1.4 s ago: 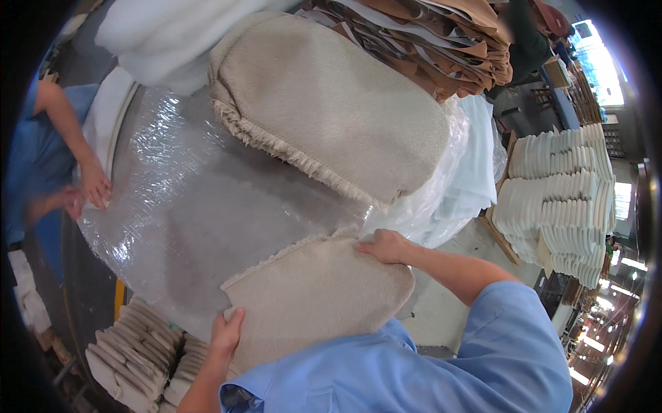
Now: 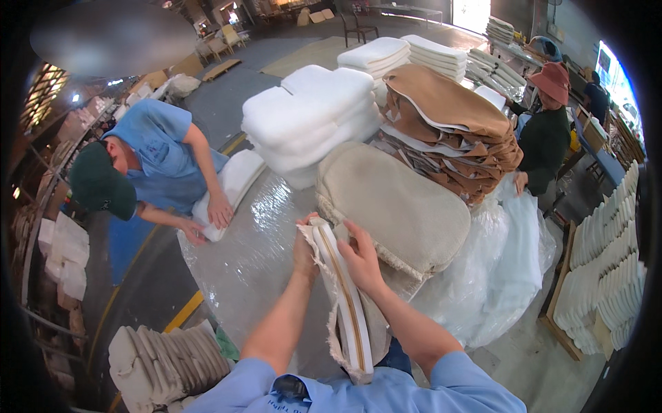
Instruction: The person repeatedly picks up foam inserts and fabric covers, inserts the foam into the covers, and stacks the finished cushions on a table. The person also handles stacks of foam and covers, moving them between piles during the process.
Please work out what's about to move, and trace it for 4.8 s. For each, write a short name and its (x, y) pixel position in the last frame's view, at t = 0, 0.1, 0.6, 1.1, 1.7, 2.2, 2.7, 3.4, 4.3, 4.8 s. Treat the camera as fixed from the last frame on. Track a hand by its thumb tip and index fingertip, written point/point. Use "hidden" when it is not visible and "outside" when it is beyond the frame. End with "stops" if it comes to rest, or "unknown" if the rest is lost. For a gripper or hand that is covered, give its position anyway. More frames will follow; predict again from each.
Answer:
beige fabric-covered cushion: (346, 305) (353, 301) (338, 302) (341, 302) (337, 300) (335, 299) (338, 304) (338, 300) (329, 299) (337, 299)
left hand: (296, 219)/(316, 213) (305, 216)/(325, 209) (313, 235)/(312, 227) (311, 234)/(314, 237) (305, 220)/(306, 228) (354, 209)/(357, 208) (301, 186)/(317, 189) (315, 220)/(326, 222) (305, 218)/(315, 229) (234, 270)/(246, 273)
right hand: (339, 243)/(345, 224) (332, 223)/(337, 206) (315, 220)/(317, 219) (321, 227)/(322, 225) (314, 232)/(310, 230) (317, 239)/(315, 239) (316, 239)/(314, 238) (322, 248)/(319, 250) (384, 272)/(376, 262) (434, 289)/(404, 287)

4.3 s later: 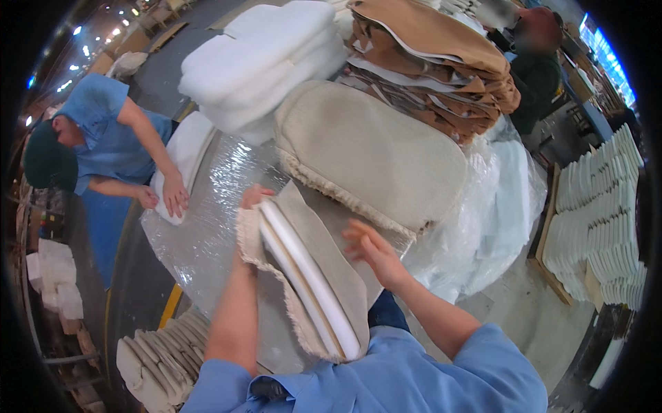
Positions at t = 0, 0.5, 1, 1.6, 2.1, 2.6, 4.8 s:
beige fabric-covered cushion: (305, 277) (313, 274) (293, 296) (323, 286) (314, 278) (314, 279) (308, 264)
left hand: (255, 188)/(270, 197) (195, 266)/(208, 266) (276, 376)/(257, 350) (281, 213)/(261, 186) (263, 192)/(263, 183) (265, 190)/(265, 189) (279, 196)/(286, 193)
right hand: (362, 236)/(349, 222) (424, 247)/(387, 247) (317, 183)/(306, 196) (289, 221)/(308, 188) (286, 197)/(291, 194) (269, 200)/(277, 206) (290, 179)/(287, 176)

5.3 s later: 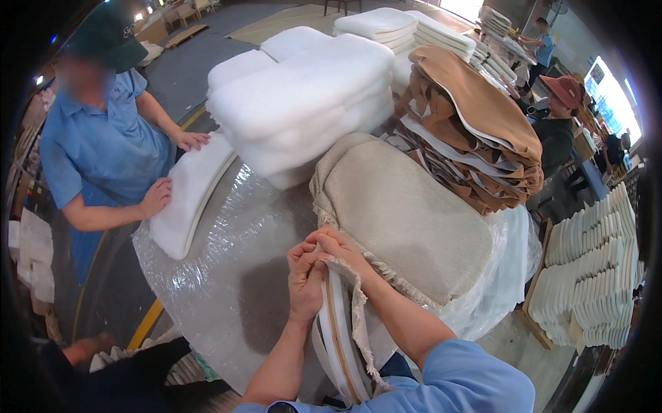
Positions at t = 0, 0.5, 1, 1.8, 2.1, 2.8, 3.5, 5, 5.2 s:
beige fabric-covered cushion: (341, 336) (340, 328) (340, 330) (332, 316) (309, 315) (349, 347) (354, 375) stops
left hand: (323, 262)/(329, 259) (320, 263)/(326, 259) (319, 263)/(325, 259) (323, 372)/(342, 375) (228, 346)/(237, 334) (234, 339)/(252, 340) (312, 349)/(298, 328) (329, 396)/(328, 377) (297, 377)/(299, 365)
right hand: (318, 236)/(308, 243) (328, 229)/(309, 242) (317, 239)/(310, 245) (328, 209)/(317, 227) (407, 248)/(386, 230) (438, 305)/(414, 312) (383, 329)/(382, 318) (373, 389)/(364, 369) (385, 353)/(384, 340)

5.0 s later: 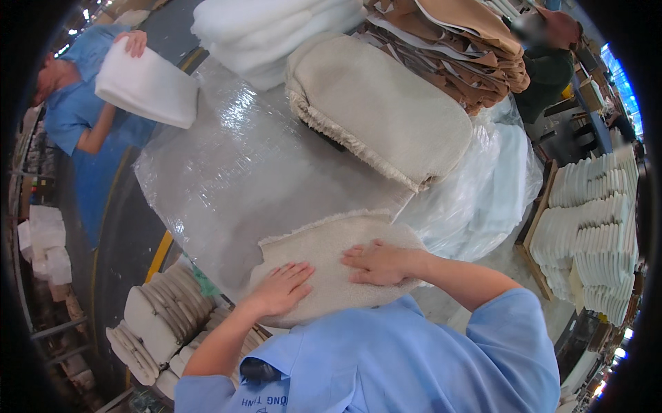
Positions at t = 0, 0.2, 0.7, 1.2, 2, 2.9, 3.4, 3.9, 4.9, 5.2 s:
beige fabric-covered cushion: (333, 268) (333, 271) (319, 243) (315, 232) (292, 241) (286, 232) (293, 237) (295, 238) (300, 256) (298, 264)
left hand: (308, 289)/(308, 271) (277, 270)/(282, 259) (214, 246)/(232, 244) (219, 235)/(233, 229) (211, 267)/(219, 258) (196, 263)/(214, 248) (229, 275)/(234, 263) (274, 246)/(254, 229) (258, 248)/(260, 228) (297, 261)/(308, 249)
right hand: (351, 281)/(344, 261) (364, 241)/(367, 233) (426, 167)/(390, 178) (415, 179)/(387, 192) (365, 177)/(353, 176) (376, 172)/(363, 177) (375, 210)/(374, 197) (304, 233)/(298, 200) (285, 231)/(274, 223) (283, 250)/(273, 228)

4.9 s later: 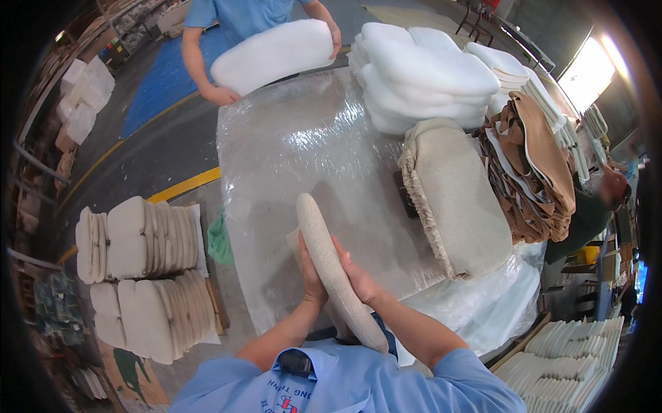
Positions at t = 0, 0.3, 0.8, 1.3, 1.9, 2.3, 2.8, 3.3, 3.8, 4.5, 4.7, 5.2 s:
beige fabric-covered cushion: (336, 277) (321, 285) (328, 258) (332, 268) (339, 268) (335, 279) (291, 324) (226, 305) (277, 286) (273, 289) (272, 290) (262, 288)
left hand: (305, 248)/(310, 234) (316, 279)/(330, 276) (327, 282)/(329, 271) (320, 248)/(314, 220) (323, 215)/(314, 197) (284, 250)/(274, 249) (230, 339)/(242, 341) (167, 297)/(169, 298) (282, 241)/(268, 219) (266, 341)/(239, 339) (267, 342)/(241, 339) (248, 333)/(258, 323)
right hand: (347, 250)/(331, 238) (328, 264)/(324, 241) (333, 256)/(329, 223) (329, 280)/(330, 252) (390, 286)/(414, 263) (401, 271)/(403, 264) (347, 282)/(345, 264) (296, 279)/(296, 265) (323, 341)/(339, 344) (279, 281)/(266, 249) (285, 294)/(265, 267) (299, 308)/(291, 304)

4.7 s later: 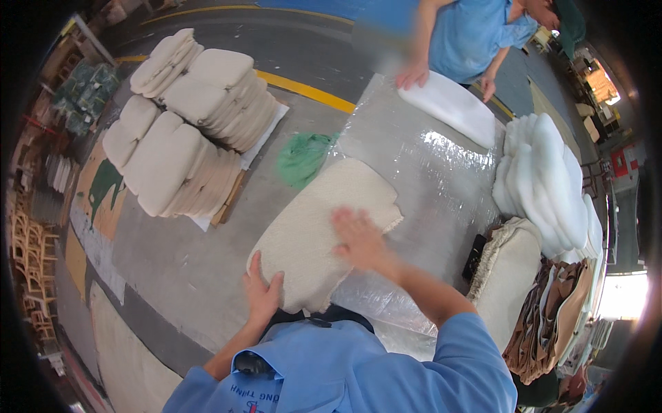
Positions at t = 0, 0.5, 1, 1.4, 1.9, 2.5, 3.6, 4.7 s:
beige fabric-covered cushion: (321, 235) (325, 228) (248, 172) (149, 165) (144, 175) stops
left hand: (279, 276)/(255, 253) (274, 257)/(285, 253) (207, 219)/(225, 212) (140, 207)/(156, 199) (183, 296)/(186, 302) (193, 342)/(196, 339) (155, 315)/(157, 314) (304, 254)/(314, 249)
right hand: (333, 250)/(337, 214) (338, 272)/(332, 262) (255, 211)/(258, 201) (154, 169)/(163, 167) (97, 204)/(101, 193) unknown

